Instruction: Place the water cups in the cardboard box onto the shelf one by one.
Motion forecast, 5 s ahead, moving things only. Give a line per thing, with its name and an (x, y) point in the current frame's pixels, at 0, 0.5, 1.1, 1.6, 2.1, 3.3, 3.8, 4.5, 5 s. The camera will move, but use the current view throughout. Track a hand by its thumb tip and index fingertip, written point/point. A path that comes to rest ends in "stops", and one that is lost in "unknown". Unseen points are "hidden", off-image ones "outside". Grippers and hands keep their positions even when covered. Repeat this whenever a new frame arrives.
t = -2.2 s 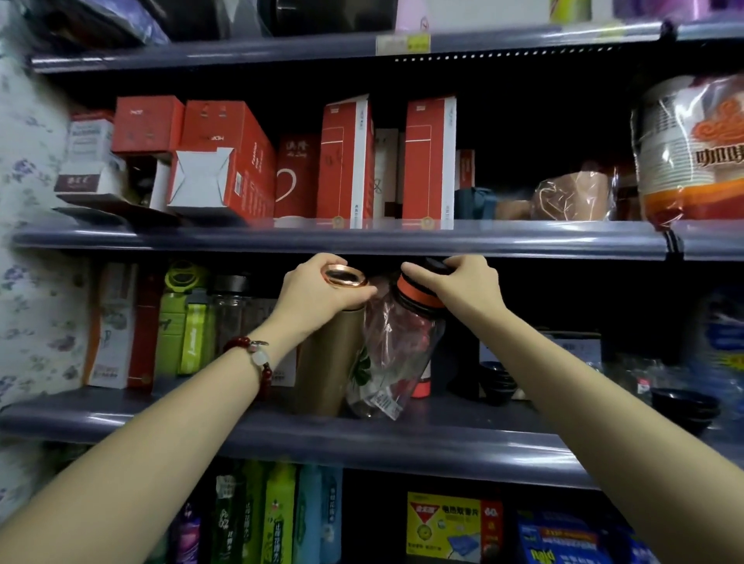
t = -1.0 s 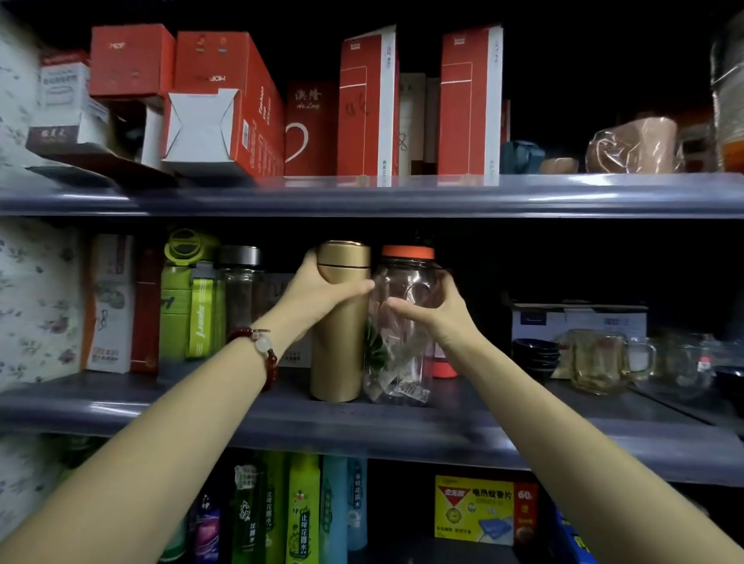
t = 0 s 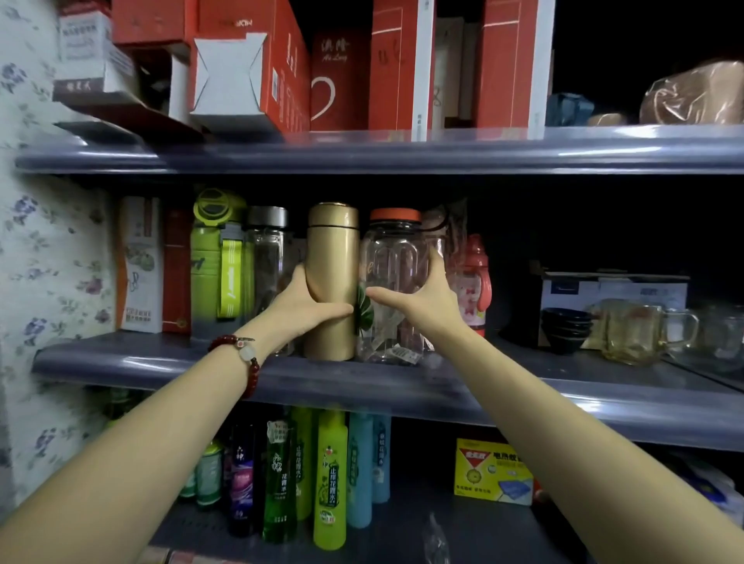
clear leaf-print bottle with orange lid: (393, 286) (394, 285) (398, 270) stops
left hand: (357, 307)/(321, 263) (354, 321)/(316, 326) (304, 381)/(302, 373) outside unknown
right hand: (368, 288)/(433, 242) (366, 327)/(422, 300) (392, 366)/(401, 357) outside/(197, 563) outside unknown

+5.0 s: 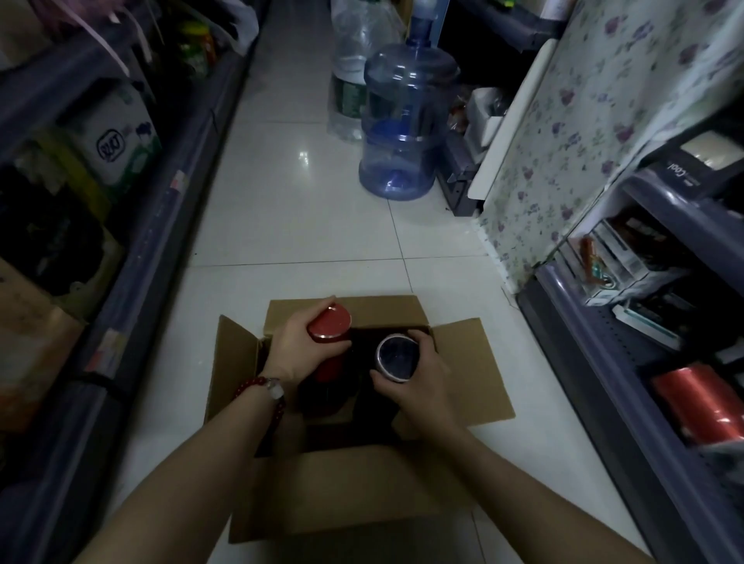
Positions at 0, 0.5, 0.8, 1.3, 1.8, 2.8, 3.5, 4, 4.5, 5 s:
red thermos with black label: (329, 349) (349, 197) outside hidden hidden hidden hidden hidden hidden hidden
dark navy thermos: (387, 381) (488, 152) hidden hidden hidden hidden hidden hidden hidden hidden
left hand: (351, 343)/(332, 293) (396, 183)/(360, 110) outside unknown
right hand: (370, 375)/(403, 334) (434, 176)/(490, 139) unknown

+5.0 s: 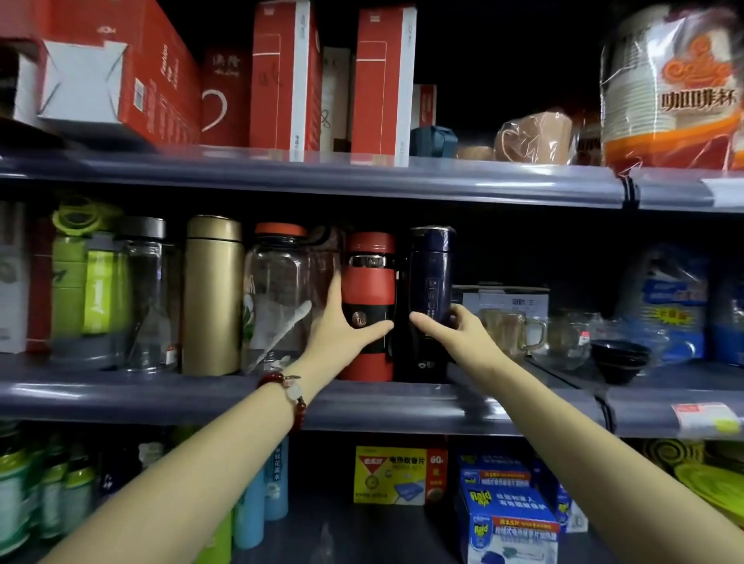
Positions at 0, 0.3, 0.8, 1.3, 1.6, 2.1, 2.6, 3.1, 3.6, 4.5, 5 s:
left hand: (394, 324)/(347, 267) (396, 344)/(346, 282) (387, 357)/(345, 294) (383, 371)/(339, 323) (331, 384)/(320, 354) (238, 352)/(245, 355) (223, 338)/(182, 296) (227, 348)/(194, 306) (220, 356)/(189, 310) (220, 361)/(185, 318) (222, 362)/(195, 324)
right hand: (406, 320)/(421, 310) (398, 335)/(423, 318) (398, 347)/(417, 329) (396, 348)/(421, 335) (405, 358)/(437, 356) (317, 360)/(329, 366) (227, 324)/(318, 298) (234, 332)/(309, 307) (237, 331)/(313, 308) (231, 339)/(306, 324) (235, 344)/(300, 323)

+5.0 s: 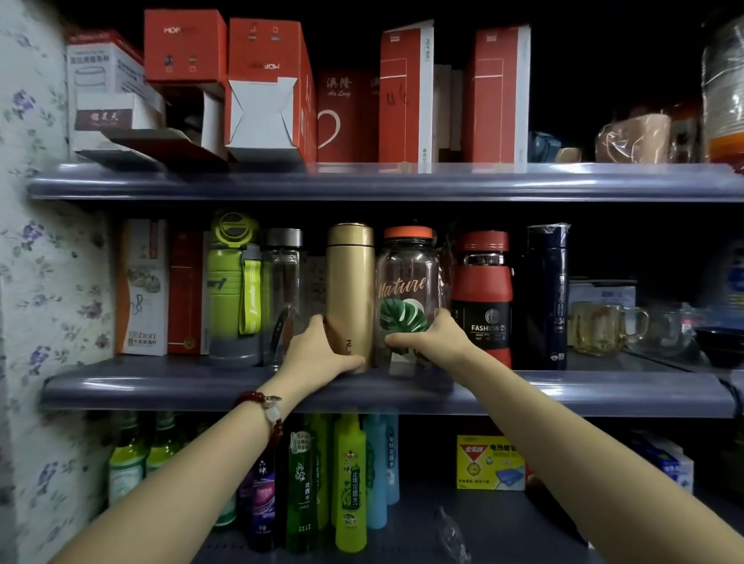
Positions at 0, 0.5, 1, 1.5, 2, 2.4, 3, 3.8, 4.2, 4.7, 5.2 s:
left hand: (367, 357)/(330, 324) (374, 353)/(329, 324) (374, 356)/(330, 329) (353, 359)/(325, 345) (291, 353)/(278, 353) (218, 348)/(193, 334) (247, 340)/(220, 320) (245, 341)/(209, 314) (244, 341)/(215, 311) (247, 345)/(225, 309) (249, 348)/(227, 311)
right hand: (381, 340)/(421, 320) (376, 348)/(411, 339) (378, 353)/(406, 346) (401, 358)/(428, 357) (362, 356)/(368, 358) (268, 351)/(297, 330) (264, 340)/(303, 321) (259, 339)/(303, 321) (255, 345)/(300, 322) stops

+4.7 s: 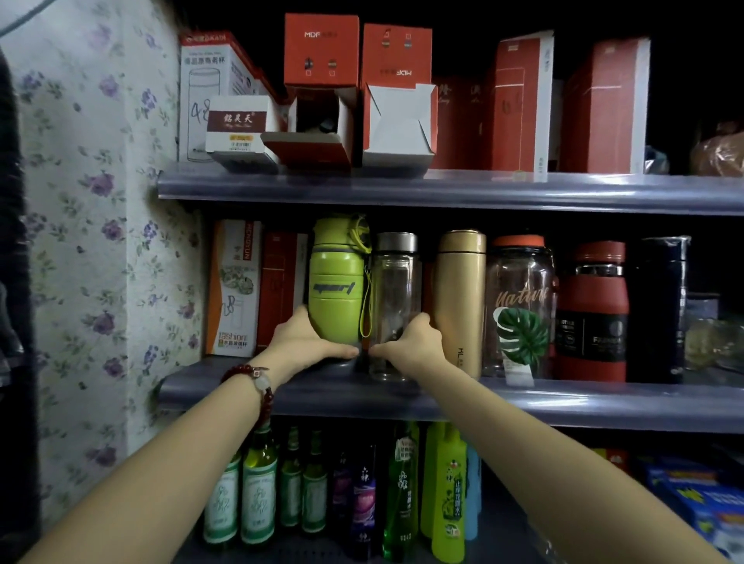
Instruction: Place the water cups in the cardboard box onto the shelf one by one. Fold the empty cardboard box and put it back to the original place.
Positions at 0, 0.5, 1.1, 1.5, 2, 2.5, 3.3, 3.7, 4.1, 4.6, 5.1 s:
left hand: (360, 350)/(324, 313) (363, 353)/(326, 315) (343, 375)/(312, 351) (337, 402)/(321, 375) outside unknown
right hand: (369, 347)/(408, 325) (374, 351)/(411, 331) (408, 376)/(417, 358) (408, 394)/(404, 373) outside/(354, 538) outside unknown

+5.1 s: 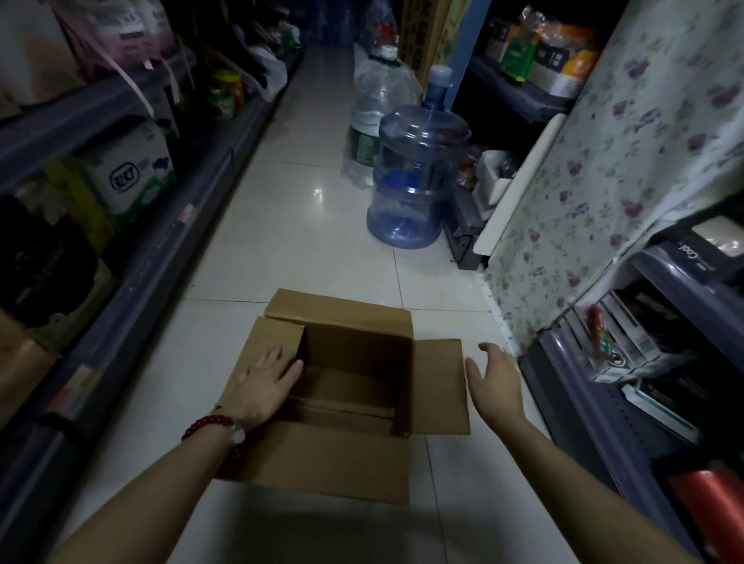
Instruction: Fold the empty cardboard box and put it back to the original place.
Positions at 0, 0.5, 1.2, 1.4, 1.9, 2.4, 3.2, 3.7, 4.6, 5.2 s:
brown cardboard box: (343, 390) (343, 385) (334, 380) (334, 386) (317, 419) (296, 444) (316, 417) (317, 406) hidden hidden
left hand: (300, 362)/(293, 348) (302, 370)/(297, 356) (302, 382)/(295, 363) (304, 385)/(298, 364) (276, 385)/(279, 377) (188, 440)/(195, 407) (277, 348)/(261, 312) (282, 371)/(270, 345) outside unknown
right hand: (472, 359)/(481, 345) (397, 345)/(410, 324) (376, 352)/(428, 300) (379, 349)/(433, 296) (389, 381)/(391, 365) (387, 387)/(387, 372) (404, 373)/(396, 369) (400, 382)/(402, 357) outside unknown

